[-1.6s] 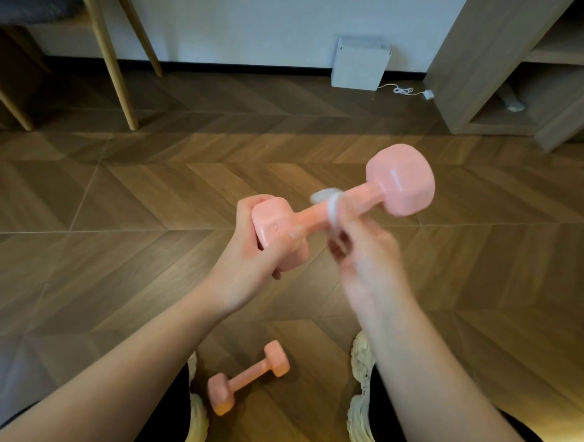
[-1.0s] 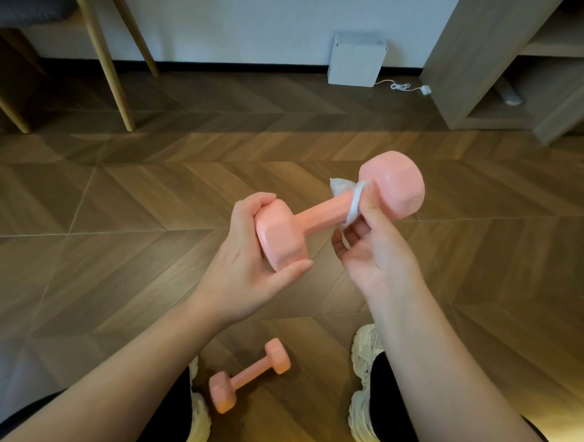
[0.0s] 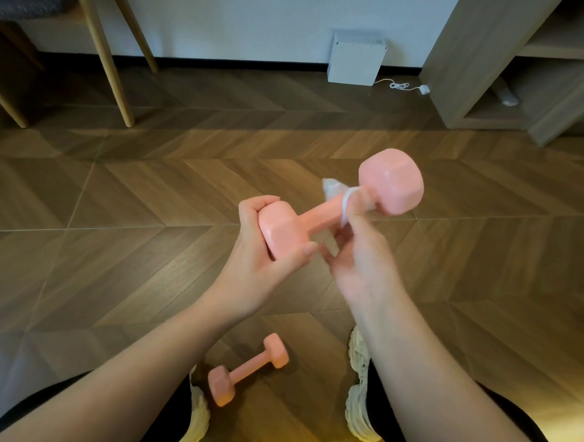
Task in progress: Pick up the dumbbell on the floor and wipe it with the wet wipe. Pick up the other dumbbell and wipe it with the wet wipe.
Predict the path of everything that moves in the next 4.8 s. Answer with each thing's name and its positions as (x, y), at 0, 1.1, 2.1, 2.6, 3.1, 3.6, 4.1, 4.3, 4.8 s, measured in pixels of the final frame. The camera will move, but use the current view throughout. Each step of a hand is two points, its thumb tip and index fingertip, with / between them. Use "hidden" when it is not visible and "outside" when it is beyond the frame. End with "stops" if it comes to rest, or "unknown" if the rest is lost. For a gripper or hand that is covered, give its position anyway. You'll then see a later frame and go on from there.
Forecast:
pink dumbbell: (332, 211) (329, 210) (330, 217) (302, 267) (275, 257) (266, 256) (267, 257) (267, 257) (265, 274)
white wet wipe: (343, 199) (350, 192) (345, 196) (302, 236) (321, 259) (308, 269) (300, 273) (300, 276) (302, 321)
left hand: (319, 247)/(284, 202) (284, 217)/(283, 223) (274, 211)/(313, 247) (313, 270)/(306, 272) (281, 265)/(270, 277) (266, 269)/(259, 276) (267, 270)/(258, 275) (269, 270)/(258, 274) (261, 334)/(248, 342)
right hand: (345, 192)/(326, 194) (362, 182)/(344, 183) (352, 188)/(347, 186) (305, 231)/(306, 233) (318, 254)/(318, 266) (306, 264)/(307, 267) (298, 266)/(300, 269) (298, 270)/(300, 272) (301, 315)/(303, 318)

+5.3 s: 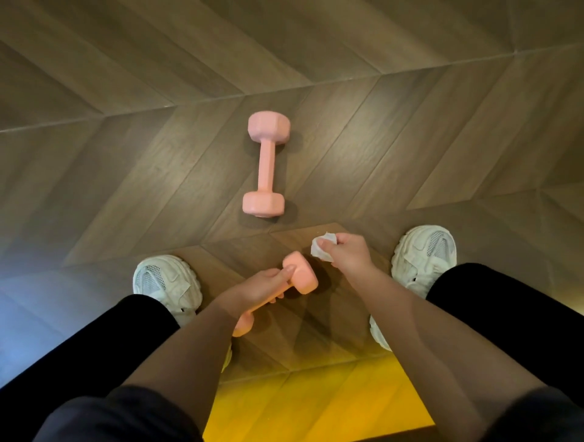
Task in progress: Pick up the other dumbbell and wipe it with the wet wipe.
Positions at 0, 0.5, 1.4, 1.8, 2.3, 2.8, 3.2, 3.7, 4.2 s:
pink dumbbell: (270, 294) (235, 297) hidden hidden hidden hidden hidden hidden hidden
white wet wipe: (323, 246) (445, 66) hidden hidden hidden hidden hidden hidden hidden
left hand: (293, 265)/(291, 280) (345, 184)/(314, 227) unknown
right hand: (320, 239)/(323, 239) (455, 61)/(427, 80) unknown

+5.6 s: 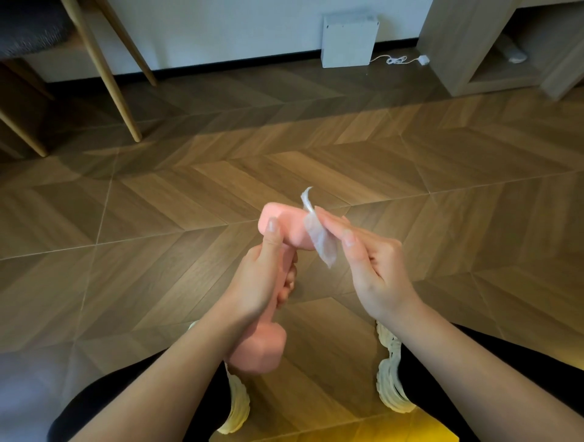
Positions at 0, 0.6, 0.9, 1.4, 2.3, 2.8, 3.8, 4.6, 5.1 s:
pink dumbbell: (275, 284) (269, 286) (268, 280) (262, 280) (257, 269) (277, 223) (228, 224) (228, 211) (228, 211)
white wet wipe: (318, 231) (306, 224) (317, 232) (308, 222) (314, 228) (306, 232) (289, 241) (276, 244) (276, 239)
left hand: (276, 216)/(297, 270) (314, 246)/(296, 281) (285, 223)/(292, 270) (315, 259)/(294, 275) (325, 285)/(297, 253) (293, 228)/(286, 251) (231, 187)/(217, 210) (227, 181)/(218, 204) (223, 179)/(216, 202)
right hand: (348, 230)/(321, 212) (340, 222)/(304, 219) (343, 225)/(309, 220) (339, 222)/(306, 216) (301, 262)/(293, 239) (327, 222)/(318, 227) (282, 239)/(269, 241) (268, 252)/(276, 211) (269, 251)/(280, 205)

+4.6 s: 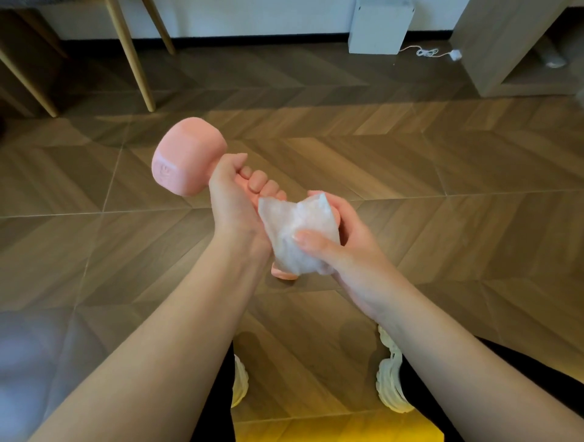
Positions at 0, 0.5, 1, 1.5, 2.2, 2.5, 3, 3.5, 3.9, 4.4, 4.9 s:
pink dumbbell: (251, 191) (251, 191) (262, 191) (265, 191) (262, 197) (264, 191) (270, 193) (257, 194) (257, 194) (266, 191) (273, 192)
white wet wipe: (301, 232) (301, 227) (316, 213) (322, 206) (329, 208) (317, 210) (319, 221) (309, 217) (307, 223) (315, 222) (320, 229)
left hand: (252, 159)/(242, 182) (249, 157)/(240, 180) (262, 157)/(253, 178) (267, 158)/(256, 177) (250, 150)/(253, 174) (259, 150)/(255, 174) (267, 149)/(264, 174) (253, 155)/(248, 177) (255, 159)/(247, 181) (268, 158)/(259, 180) (274, 151)/(271, 174)
right hand: (294, 240)/(302, 197) (293, 239)/(307, 190) (310, 212)/(309, 197) (313, 199)/(297, 204) (326, 202)/(311, 192) (314, 204)/(316, 190) (311, 217)/(306, 210) (299, 220)/(302, 209) (298, 231)/(307, 206) (307, 225)/(312, 205) (314, 235)/(310, 208)

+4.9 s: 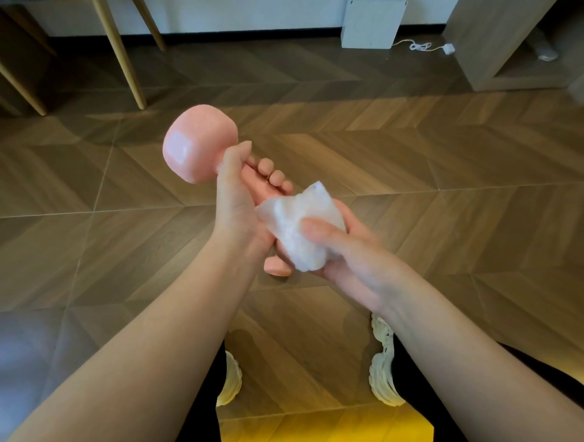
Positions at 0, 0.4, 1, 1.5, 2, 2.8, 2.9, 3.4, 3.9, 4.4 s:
white wet wipe: (303, 223) (292, 232) (305, 208) (317, 202) (310, 214) (302, 214) (310, 215) (314, 218) (317, 222) (309, 225)
left hand: (256, 145)/(253, 169) (243, 152)/(235, 175) (256, 153)/(245, 173) (258, 146)/(251, 165) (253, 157)/(241, 175) (253, 154)/(240, 175) (249, 153)/(237, 175) (254, 151)/(241, 174) (255, 147)/(248, 171) (253, 155)/(242, 178)
right hand: (295, 230)/(294, 203) (280, 242)/(295, 189) (299, 201)/(305, 191) (312, 190)/(285, 203) (309, 210)/(295, 202) (300, 209)/(300, 198) (310, 210)/(292, 202) (311, 216)/(290, 206) (320, 217)/(301, 200) (308, 220)/(297, 202)

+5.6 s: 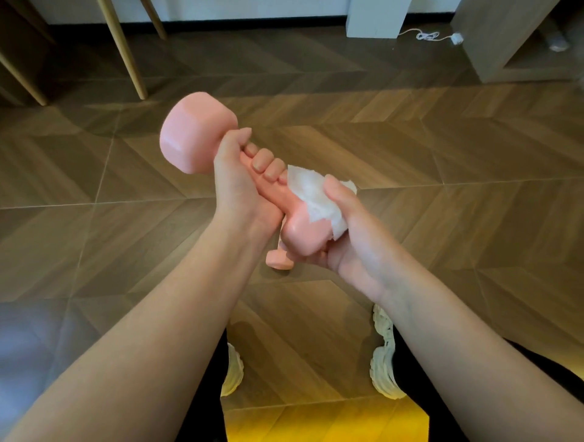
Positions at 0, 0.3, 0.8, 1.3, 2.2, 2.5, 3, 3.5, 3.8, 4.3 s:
pink dumbbell: (262, 180) (261, 182) (261, 183) (257, 181) (251, 179) (265, 174) (288, 198) (281, 190) (282, 193) (291, 199)
white wet wipe: (320, 198) (313, 206) (316, 200) (312, 219) (328, 204) (329, 190) (326, 237) (309, 242) (313, 252) (326, 249)
left hand: (255, 133)/(247, 159) (258, 136)/(248, 163) (259, 140)/(249, 163) (247, 133)/(241, 157) (246, 135)/(235, 158) (264, 123)/(253, 149) (317, 165)/(296, 185) (261, 119)/(291, 156) (249, 118)/(303, 174) (244, 120)/(317, 180)
right hand: (315, 183)/(294, 193) (310, 199)/(299, 198) (311, 189)/(301, 196) (309, 216)/(313, 177) (332, 182)/(308, 180) (326, 176)/(288, 201) (310, 224)/(295, 232) (300, 225)/(298, 230) (298, 237)/(285, 243) (303, 229)/(290, 245)

